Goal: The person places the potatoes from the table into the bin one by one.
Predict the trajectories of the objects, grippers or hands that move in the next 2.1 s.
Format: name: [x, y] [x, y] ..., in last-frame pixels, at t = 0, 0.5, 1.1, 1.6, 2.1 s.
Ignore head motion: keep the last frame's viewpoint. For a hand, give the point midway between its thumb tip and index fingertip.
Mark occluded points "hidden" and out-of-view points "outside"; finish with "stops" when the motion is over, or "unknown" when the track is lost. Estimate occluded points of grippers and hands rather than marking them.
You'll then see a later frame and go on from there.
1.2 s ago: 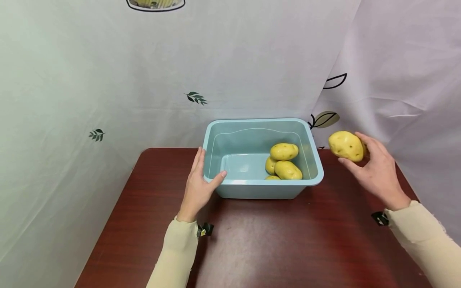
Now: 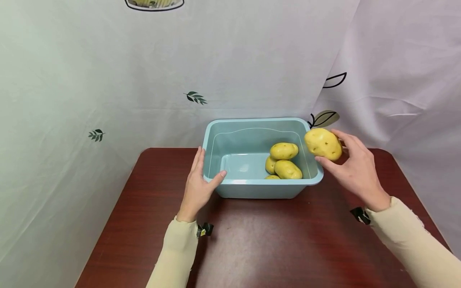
yellow potato: [323, 144] [307, 144] [296, 147] [293, 151] [290, 157]
right hand: [323, 146] [307, 145] [297, 147] [293, 151] [296, 151]

